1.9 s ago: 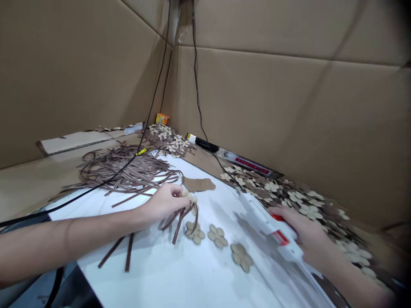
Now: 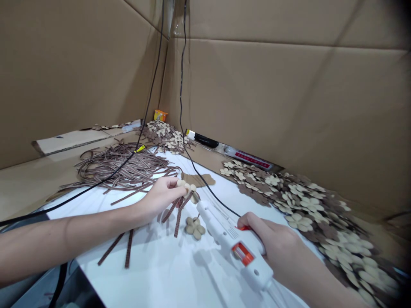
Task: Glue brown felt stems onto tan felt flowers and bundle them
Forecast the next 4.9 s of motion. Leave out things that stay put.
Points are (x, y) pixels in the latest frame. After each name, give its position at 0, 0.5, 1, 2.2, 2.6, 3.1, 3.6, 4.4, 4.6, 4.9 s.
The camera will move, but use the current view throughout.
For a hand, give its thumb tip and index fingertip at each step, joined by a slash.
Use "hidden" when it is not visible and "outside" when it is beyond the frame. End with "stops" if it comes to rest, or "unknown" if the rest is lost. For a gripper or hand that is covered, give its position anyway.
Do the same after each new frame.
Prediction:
white hot glue gun with orange trigger: (234, 241) (236, 240) (253, 219) hidden hidden hidden hidden hidden hidden hidden
tan felt flower with brown stems: (183, 186) (184, 186) (180, 177) (188, 183) (189, 185) (190, 200) (188, 196) (187, 192) stops
tan felt flower with brown stems: (191, 192) (191, 193) (193, 182) (205, 191) (208, 193) (202, 206) (199, 202) (200, 199) stops
left hand: (189, 191)/(186, 196) (190, 190)/(187, 195) (189, 179)/(185, 185) (201, 190)/(194, 190) (203, 192)/(201, 190) (212, 214)/(206, 212) (205, 205)/(205, 203) (201, 202)/(202, 197) stops
right hand: (262, 245)/(241, 233) (252, 242)/(243, 235) (264, 231)/(254, 225) (209, 201)/(209, 213) (210, 199)/(218, 213) (207, 213)/(213, 222) (212, 205)/(219, 219) (211, 207)/(214, 217) stops

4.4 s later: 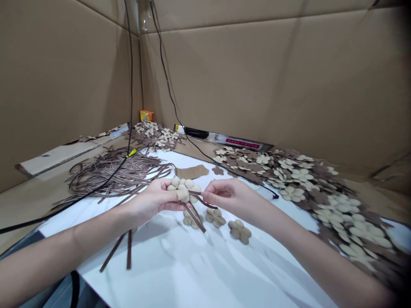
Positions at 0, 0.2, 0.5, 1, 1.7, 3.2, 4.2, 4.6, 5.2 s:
tan felt flower with brown stems: (177, 186) (176, 186) (175, 184) (176, 185) (174, 184) (176, 184) (180, 185) (173, 181) (166, 182)
left hand: (191, 193)/(193, 188) (192, 195)/(195, 187) (192, 194)/(192, 186) (192, 195)/(190, 188) (189, 196)/(187, 189) (196, 197)/(188, 188) (196, 197)/(193, 188) (193, 189)/(186, 181) (170, 183)/(177, 183)
right hand: (202, 196)/(206, 205) (202, 196)/(207, 205) (202, 195)/(208, 206) (199, 193)/(205, 205) (199, 193)/(201, 204) (195, 193)/(197, 202) (196, 190)/(198, 198) (198, 187)/(201, 196) (198, 186)/(202, 195)

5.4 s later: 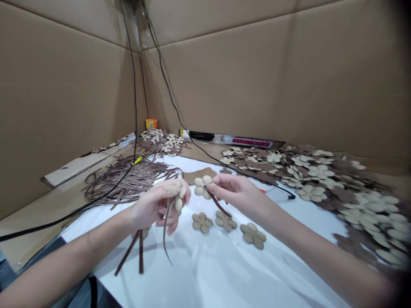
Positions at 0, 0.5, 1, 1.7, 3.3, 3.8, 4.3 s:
tan felt flower with brown stems: (179, 198) (185, 203) (192, 219) (195, 223) (193, 207) (175, 170) (169, 180)
tan felt flower with brown stems: (204, 187) (198, 209) hidden hidden hidden (181, 213) (181, 213)
left hand: (180, 188)/(185, 201) (172, 172)/(199, 211) (177, 181)/(199, 225) (190, 203)/(205, 232) (188, 195)/(201, 210) (175, 171)/(182, 177) (164, 166)/(159, 161)
right hand: (205, 184)/(210, 193) (194, 206)/(198, 217) (187, 189)/(189, 189) (184, 195)/(187, 202) (191, 186)/(195, 200) (236, 226)/(238, 247) (233, 228)/(225, 222)

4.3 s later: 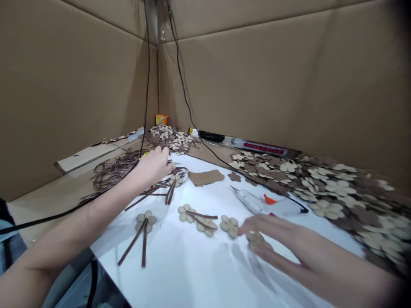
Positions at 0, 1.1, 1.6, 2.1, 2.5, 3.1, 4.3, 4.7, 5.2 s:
tan felt flower with brown stems: (176, 178) hidden hidden hidden hidden hidden (187, 194) stops
tan felt flower with brown stems: (187, 213) (209, 206) (208, 207) (208, 205) (209, 203) (210, 206) (204, 212) (204, 212) (218, 199)
left hand: (173, 163)/(168, 158) (205, 211)/(209, 209) (211, 214)/(210, 213) (209, 212)/(211, 215) (209, 207)/(212, 213) (212, 209)/(212, 213) (210, 218)/(216, 219) (209, 221)/(215, 222) (187, 176)/(192, 174)
right hand: (241, 235)/(232, 227) (218, 209)/(216, 217) (219, 214)/(217, 224) (218, 211)/(219, 224) (218, 210)/(218, 224) (217, 210)/(218, 215) (218, 217)/(212, 216) (221, 216)/(210, 214) (222, 199)/(220, 197)

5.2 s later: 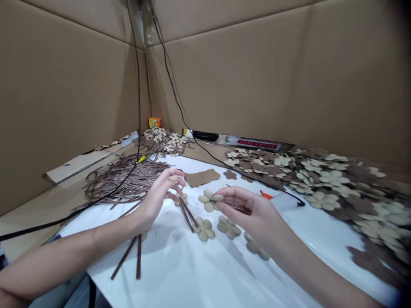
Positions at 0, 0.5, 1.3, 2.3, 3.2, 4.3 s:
tan felt flower with brown stems: (181, 199) (181, 199) (181, 199) (156, 176) (171, 179) (187, 219)
tan felt flower with brown stems: (211, 200) (207, 205) (206, 207) hidden hidden hidden
left hand: (179, 179)/(185, 176) (183, 209)/(176, 236) (186, 208)/(208, 200) (141, 160)/(145, 165) (157, 150)/(155, 159) (125, 110)/(123, 121)
right hand: (215, 200)/(214, 198) (211, 203)/(211, 198) (210, 202)/(209, 199) (159, 126)/(164, 121) (158, 157)/(161, 161) (139, 151)/(142, 148)

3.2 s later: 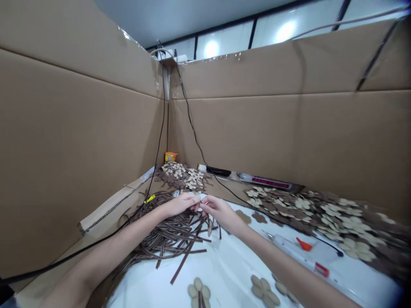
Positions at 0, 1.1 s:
tan felt flower with brown stems: (210, 226) (234, 277)
left hand: (201, 198)/(196, 206) (166, 155)/(163, 166)
right hand: (200, 204)/(201, 208) (168, 190)/(168, 186)

